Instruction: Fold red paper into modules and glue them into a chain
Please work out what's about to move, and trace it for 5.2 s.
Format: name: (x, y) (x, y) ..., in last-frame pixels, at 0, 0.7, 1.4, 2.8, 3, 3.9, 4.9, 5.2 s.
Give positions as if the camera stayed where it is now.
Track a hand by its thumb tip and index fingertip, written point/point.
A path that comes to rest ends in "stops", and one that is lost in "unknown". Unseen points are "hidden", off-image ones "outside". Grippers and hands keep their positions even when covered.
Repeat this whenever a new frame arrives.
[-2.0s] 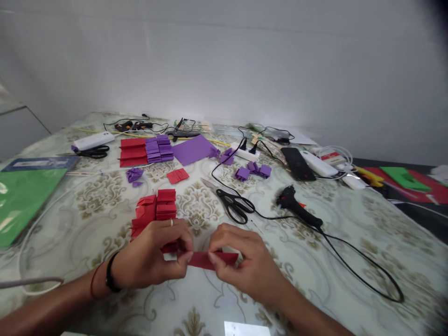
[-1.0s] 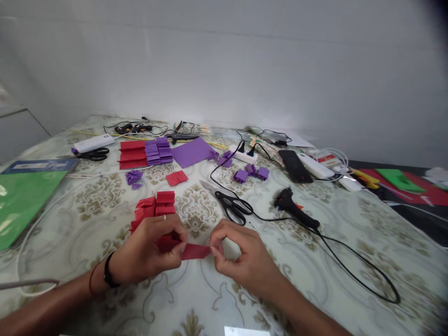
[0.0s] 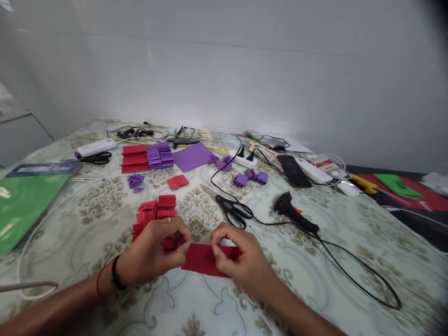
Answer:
red paper sheet: (202, 259) (195, 263) (188, 230) (194, 235) (194, 233) (198, 248) (202, 234) (209, 199)
left hand: (184, 244)/(186, 248) (192, 242)/(197, 248) (173, 213)/(180, 219) (179, 217)/(181, 220) (182, 217)/(181, 222) (186, 237)/(197, 235) (178, 215)/(213, 234) (188, 165)/(214, 157)
right hand: (217, 248)/(216, 252) (209, 250)/(209, 254) (204, 240)/(205, 247) (223, 218)/(236, 232) (216, 224)/(218, 224) (214, 239)/(207, 232) (207, 230)/(199, 205) (201, 190)/(210, 183)

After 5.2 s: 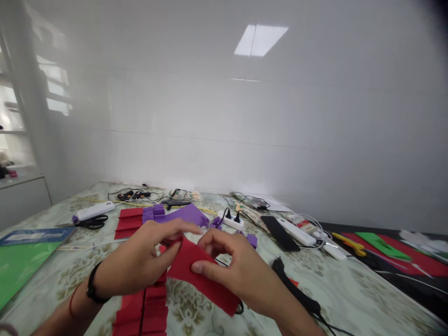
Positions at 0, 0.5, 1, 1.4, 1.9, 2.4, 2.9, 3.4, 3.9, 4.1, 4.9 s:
red paper sheet: (196, 272) (198, 258) (198, 267) (200, 273) (202, 278) (198, 278) (203, 246) (206, 241) (202, 247) (200, 251) (195, 265)
left hand: (180, 240)/(199, 233) (195, 241)/(187, 255) (197, 257)/(187, 270) (199, 252)/(179, 269) (199, 251)/(179, 275) (197, 251)/(175, 269) (201, 246)/(191, 260) (201, 245)/(182, 262) (199, 244)/(174, 257) (200, 248)/(176, 258) (195, 260)/(172, 266)
right hand: (190, 263)/(197, 256) (190, 236)/(197, 248) (195, 242)/(199, 256) (199, 239)/(200, 251) (203, 239)/(217, 256) (200, 237)/(215, 256) (217, 222)/(218, 232) (220, 221)/(223, 232) (218, 220)/(213, 226) (215, 222)/(212, 229) (204, 229)/(212, 249)

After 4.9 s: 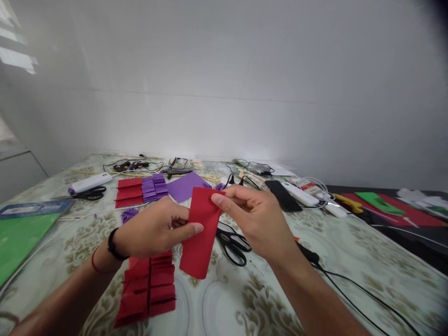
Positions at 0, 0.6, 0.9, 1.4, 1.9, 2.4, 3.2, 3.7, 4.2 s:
red paper sheet: (201, 232) (202, 230) (200, 228) (196, 220) (197, 208) (193, 199) (186, 190) (187, 198) (193, 217)
left hand: (201, 226)/(174, 235) (203, 223)/(177, 234) (200, 221)/(175, 232) (197, 214)/(172, 225) (196, 204)/(178, 221) (191, 197)/(178, 215) (184, 181)/(184, 178) (187, 197)/(181, 209) (205, 216)/(206, 228)
right hand: (211, 194)/(220, 214) (212, 194)/(212, 206) (206, 199)/(220, 216) (197, 209)/(209, 230) (195, 211)/(211, 231) (194, 212)/(211, 234) (198, 206)/(209, 232) (223, 181)/(211, 210) (213, 195)/(216, 212)

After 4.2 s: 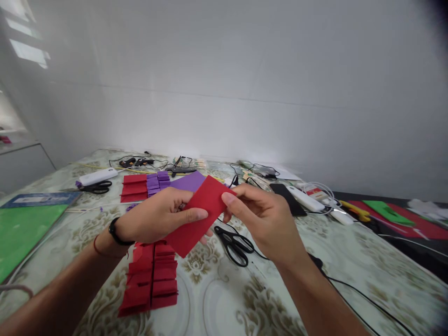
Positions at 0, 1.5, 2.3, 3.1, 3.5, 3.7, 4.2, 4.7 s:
red paper sheet: (199, 215) (194, 207) (200, 214) (205, 228) (210, 225) (213, 219) stops
left hand: (212, 213)/(211, 226) (201, 204)/(178, 210) unknown
right hand: (221, 194)/(223, 211) (202, 189)/(211, 206) (207, 191)/(218, 208) (209, 204)/(213, 218) (220, 193)/(231, 218) (228, 187)/(234, 212) (219, 191)/(228, 211) (226, 186)/(227, 206)

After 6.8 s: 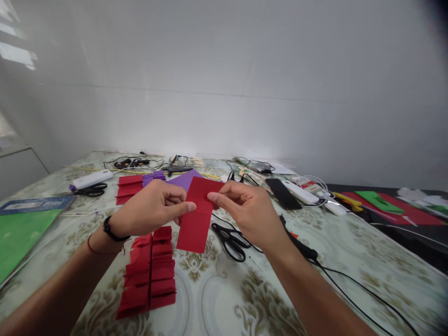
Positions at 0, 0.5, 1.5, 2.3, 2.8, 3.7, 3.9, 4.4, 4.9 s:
red paper sheet: (198, 214) (197, 210) (197, 203) (194, 193) (187, 182) (196, 210) (195, 214) (193, 210) (173, 186)
left hand: (196, 205)/(176, 216) (196, 202)/(175, 214) (194, 195)/(176, 210) (192, 186)/(180, 203) (188, 178)/(177, 195) (197, 194)/(191, 199) (194, 197)/(191, 203) (193, 194)/(190, 198) (169, 169)/(165, 174)
right hand: (207, 193)/(213, 204) (203, 197)/(208, 206) (199, 200)/(205, 206) (200, 197)/(216, 219) (194, 202)/(209, 225) (206, 206)/(212, 215) (205, 210)/(210, 219) (203, 204)/(208, 213) (225, 181)/(227, 189)

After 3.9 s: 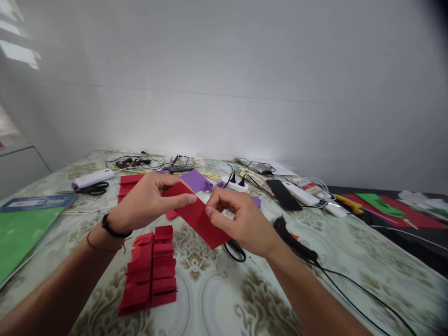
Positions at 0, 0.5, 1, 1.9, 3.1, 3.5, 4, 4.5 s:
red paper sheet: (197, 214) (195, 210) (175, 185) (201, 211) (208, 212) (208, 217) (217, 205) (200, 215)
left hand: (196, 197)/(193, 202) (195, 194)/(192, 198) (172, 169)/(168, 174) (199, 204)/(202, 208) (204, 207)/(208, 210) (196, 212)/(203, 217) (177, 185)/(177, 183) (193, 208)/(192, 215)
right hand: (207, 210)/(212, 218) (205, 204)/(210, 213) (227, 182)/(228, 189) (207, 206)/(207, 212) (214, 205)/(215, 213) (216, 211)/(216, 218) (228, 200)/(231, 208) (215, 212)/(215, 220)

